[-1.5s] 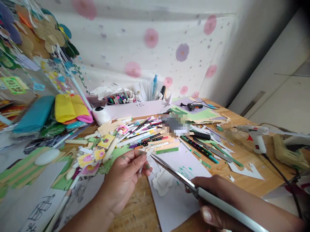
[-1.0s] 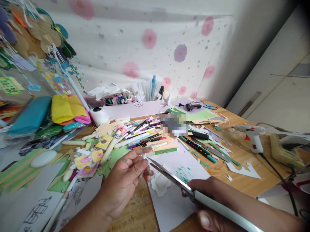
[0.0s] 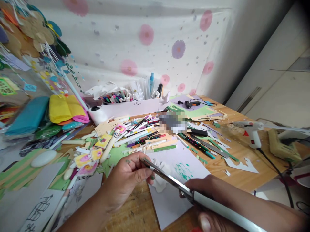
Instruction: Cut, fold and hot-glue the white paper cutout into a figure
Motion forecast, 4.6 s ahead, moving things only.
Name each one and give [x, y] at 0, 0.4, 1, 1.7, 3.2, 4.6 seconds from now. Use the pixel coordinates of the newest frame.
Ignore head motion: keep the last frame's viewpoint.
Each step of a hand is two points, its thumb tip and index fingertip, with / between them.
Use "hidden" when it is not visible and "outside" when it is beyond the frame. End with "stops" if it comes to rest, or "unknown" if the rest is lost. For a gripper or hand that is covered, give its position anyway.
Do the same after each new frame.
large scissors with grey-white handles: [199, 198] [200, 199] [199, 194] [199, 191] [216, 139] [224, 146]
white scalloped paper cutout: [159, 180] [159, 180] [159, 180] [159, 180] [159, 180] [160, 171]
small folded white paper strip: [152, 166] [152, 170] [151, 164] [150, 164] [150, 158] [180, 168]
left hand: [154, 169]/[152, 169] [158, 174]/[156, 172] [153, 165]/[154, 169] [155, 168]/[151, 170] [152, 161]/[150, 165] [159, 175]/[159, 159]
right hand: outside/[187, 214] outside/[190, 212] [196, 211]/[181, 197] [196, 205]/[179, 195] [215, 142]/[217, 136] [182, 160]/[181, 164]

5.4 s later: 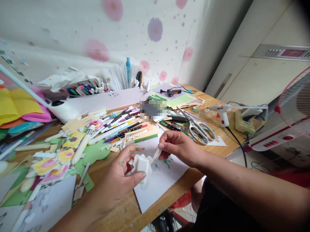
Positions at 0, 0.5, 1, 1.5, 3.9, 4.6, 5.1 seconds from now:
white hot glue gun: [222, 113] [222, 113] [222, 113] [222, 113] [222, 113] [233, 108] [242, 104]
white scalloped paper cutout: [142, 169] [140, 174] [134, 174] [135, 175] [137, 177] [137, 174] [140, 173]
small folded white paper strip: [157, 153] [148, 156] [147, 158] [146, 157] [155, 165] stops
left hand: [146, 171]/[144, 153] [146, 169]/[146, 160] [140, 166]/[140, 161] [140, 170]/[143, 154] [135, 176]/[144, 176] [131, 174]/[142, 171] [142, 173]/[142, 170]
right hand: [157, 145]/[162, 148] [151, 150]/[157, 153] [152, 155]/[157, 156] [153, 156]/[157, 157] [199, 140]/[194, 130] unknown

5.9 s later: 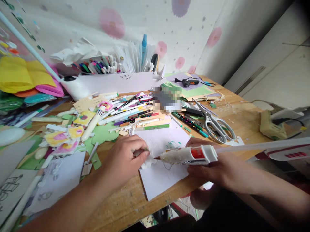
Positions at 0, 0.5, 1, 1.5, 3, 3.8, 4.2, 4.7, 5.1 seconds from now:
white hot glue gun: [193, 155] [182, 155] [197, 155] [220, 143] [233, 130] [248, 118] [231, 123] [181, 134] [173, 133]
small folded white paper strip: [167, 156] [167, 156] [167, 156] [167, 156] [167, 156] [167, 156] [161, 153] [148, 136] [147, 138]
left hand: [145, 150]/[147, 156] [147, 153]/[149, 158] [148, 154]/[149, 160] [148, 155]/[150, 159] [144, 163]/[153, 159] [146, 152]/[150, 155] [156, 153]/[158, 157] [147, 138]/[144, 138] [146, 138]/[143, 141]
right hand: [189, 167]/[187, 168] [185, 164]/[190, 168] [196, 166]/[196, 167] [212, 158]/[198, 149] [222, 144]/[221, 141] [231, 129]/[230, 128] [215, 135]/[212, 133] [178, 149]/[169, 144] [174, 146]/[165, 144]

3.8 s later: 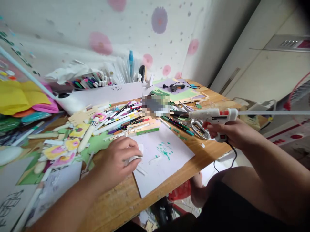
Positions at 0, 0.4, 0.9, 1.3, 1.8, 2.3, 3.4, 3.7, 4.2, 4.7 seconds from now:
white hot glue gun: [217, 117] [201, 123] [163, 136] [158, 136] [158, 137] [166, 136] [192, 124] [198, 121] [239, 104] [237, 111]
small folded white paper strip: [155, 160] [149, 154] [139, 142] [140, 144] [141, 145] [144, 146] [146, 145] [145, 142] stops
left hand: [138, 155]/[142, 157] [147, 154]/[149, 158] [138, 142]/[136, 143] [138, 142]/[135, 146] [139, 143]/[140, 146] [141, 144]/[142, 148] [139, 147]/[143, 149] [138, 145]/[141, 146] unknown
right hand: [207, 127]/[207, 126] [193, 133]/[193, 132] [165, 149]/[158, 146] [162, 147]/[155, 146] [162, 147]/[157, 146] [169, 147]/[163, 145] [191, 136]/[183, 132] [194, 134]/[188, 131] [226, 107]/[227, 110] [229, 119]/[234, 124]

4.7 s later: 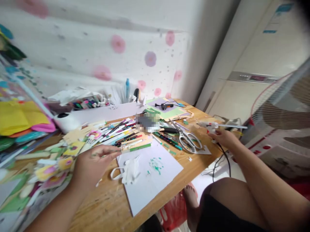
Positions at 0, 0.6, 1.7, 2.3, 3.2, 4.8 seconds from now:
white scalloped paper cutout: [130, 170] [124, 172] [131, 159] [133, 160] [130, 156] [108, 146]
small folded white paper strip: [138, 158] [138, 158] [146, 152] hidden hidden hidden
left hand: [117, 151]/[116, 152] [117, 152]/[114, 158] [128, 158]/[121, 141] [129, 160]/[125, 143] [131, 156]/[123, 139] [108, 144]/[92, 133]
right hand: [208, 135]/[213, 139] [126, 194]/[123, 189] [143, 144]/[143, 146] [135, 156]/[138, 148] [134, 160]/[138, 147] unknown

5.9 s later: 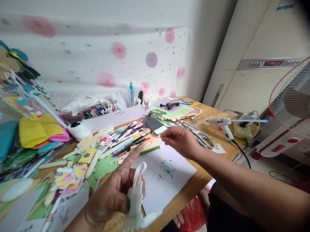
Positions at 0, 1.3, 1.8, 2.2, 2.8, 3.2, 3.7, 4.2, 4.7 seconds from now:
large scissors with grey-white handles: [201, 137] [201, 137] [201, 137] [201, 137] [201, 137] [201, 137] [191, 134] [201, 137] [185, 184]
white scalloped paper cutout: [135, 206] [140, 162] [122, 153] [139, 161] [142, 169] [145, 168] [139, 165] [138, 166] [137, 170]
small folded white paper strip: [153, 217] hidden hidden hidden [150, 151] [150, 150] [142, 146] [142, 150] [142, 149]
left hand: [127, 207]/[136, 148] [134, 158]/[125, 138] [123, 149]/[109, 139] [141, 160]/[125, 141] [141, 163]/[143, 160] [143, 164]/[144, 160] [136, 156]/[136, 150] [135, 158]/[137, 153] [136, 161]/[136, 159]
right hand: [163, 139]/[162, 139] [151, 171]/[148, 172] [192, 179]/[182, 181] [148, 164]/[148, 163] [141, 162]/[148, 162] [164, 135]/[165, 139] [196, 139]/[192, 136] [194, 135]/[196, 127] [193, 196]/[177, 181]

